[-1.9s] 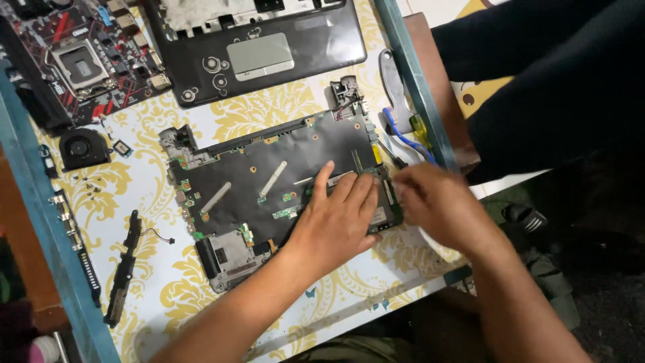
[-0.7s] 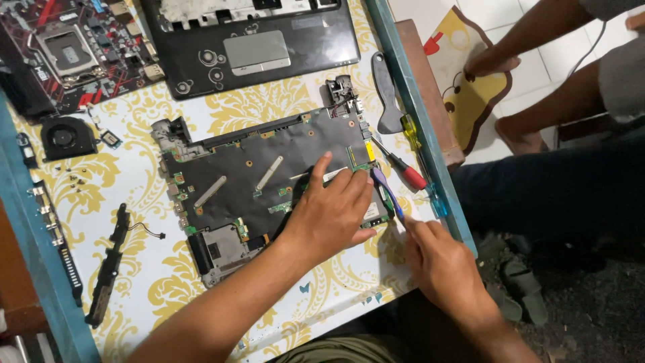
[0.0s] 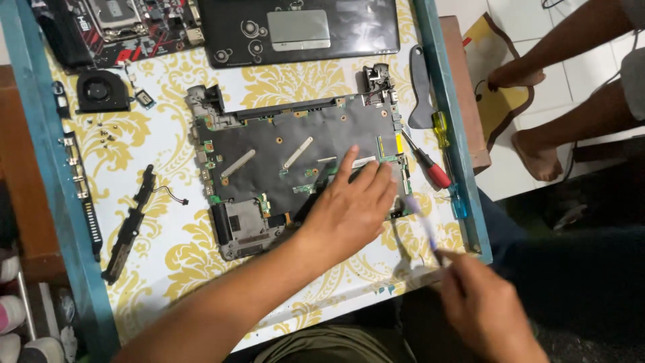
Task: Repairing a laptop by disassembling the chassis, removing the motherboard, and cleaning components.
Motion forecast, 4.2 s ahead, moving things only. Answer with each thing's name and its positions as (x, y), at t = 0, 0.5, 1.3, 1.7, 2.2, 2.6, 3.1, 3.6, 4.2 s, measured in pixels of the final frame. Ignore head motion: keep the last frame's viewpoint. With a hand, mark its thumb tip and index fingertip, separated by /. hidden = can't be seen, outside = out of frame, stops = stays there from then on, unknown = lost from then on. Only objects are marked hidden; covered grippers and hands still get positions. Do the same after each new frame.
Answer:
blue toothbrush: (432, 242) (389, 261) (365, 228) (425, 179) (422, 152) (399, 145) (399, 148) (399, 155) (399, 155)
black laptop speaker bar with wire: (131, 224) (131, 224) (131, 224) (131, 224) (131, 224) (131, 224) (131, 224) (112, 235) (243, 205)
red-handled screwdriver: (430, 167) (430, 167) (430, 167) (430, 167) (430, 167) (405, 158) (385, 175) (352, 210) (352, 210)
left hand: (377, 211)/(387, 176) (338, 236)/(346, 186) (220, 254)/(212, 233) (286, 257)/(294, 225) (305, 266)/(308, 219) (291, 254)/(295, 219) (158, 235)/(142, 219) (110, 243)/(91, 233) (220, 224)/(233, 206)
right hand: (445, 281)/(442, 262) (409, 294)/(403, 273) (408, 233)/(390, 221) (446, 197)/(449, 176) (437, 166)/(439, 154) (405, 162)/(427, 147) (410, 169)/(426, 182) (411, 161)/(420, 172) (365, 195)/(371, 184)

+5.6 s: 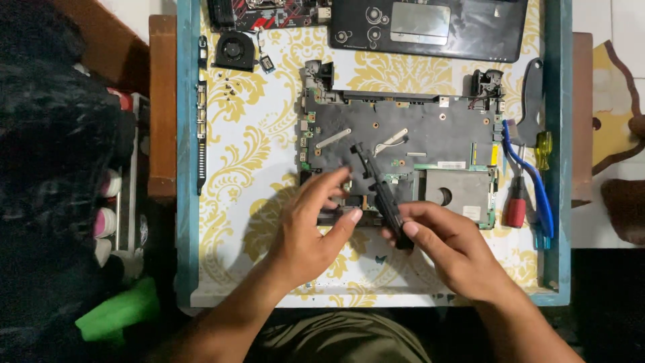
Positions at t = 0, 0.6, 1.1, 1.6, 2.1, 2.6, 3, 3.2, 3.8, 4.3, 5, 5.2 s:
black laptop speaker bar with wire: (383, 197) (382, 205) (366, 182) (366, 206) (367, 216) (365, 216) (358, 218) (359, 219) (382, 220) stops
left hand: (351, 213)/(344, 168) (369, 230)/(369, 202) (357, 213)/(359, 190) (349, 212)/(359, 203) (346, 221)/(351, 214) (345, 221)/(352, 219) (336, 210)/(327, 222) (344, 210)/(335, 219) (391, 178)/(383, 191) (396, 178)/(386, 192) (392, 180)/(382, 190) (392, 183)/(383, 183)
right hand: (411, 228)/(394, 216) (385, 249)/(381, 235) (419, 237)/(419, 219) (422, 213)/(416, 198) (411, 223)/(404, 215) (408, 222)/(403, 218) (409, 218)/(404, 217) (408, 219)/(403, 212) (394, 212)/(405, 206) (393, 210)/(401, 201) (397, 202)/(396, 187) (396, 201)/(396, 189)

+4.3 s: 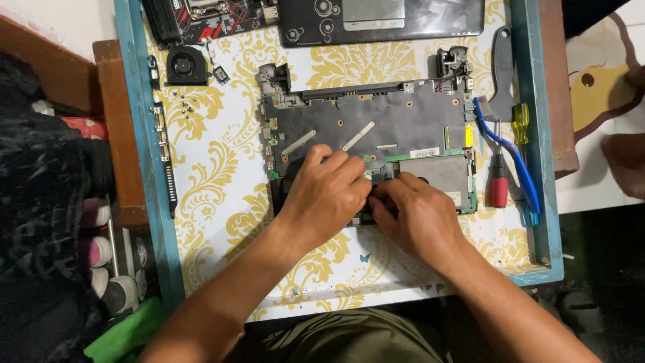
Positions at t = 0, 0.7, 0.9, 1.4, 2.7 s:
left hand: (365, 176)/(356, 192) (363, 178)/(353, 190) (364, 180)/(353, 182) (361, 179)/(358, 180) (371, 171)/(367, 177)
right hand: (374, 206)/(381, 195) (374, 198)/(371, 183) (373, 197)/(371, 185) (379, 196)/(390, 178) (392, 186)/(400, 177)

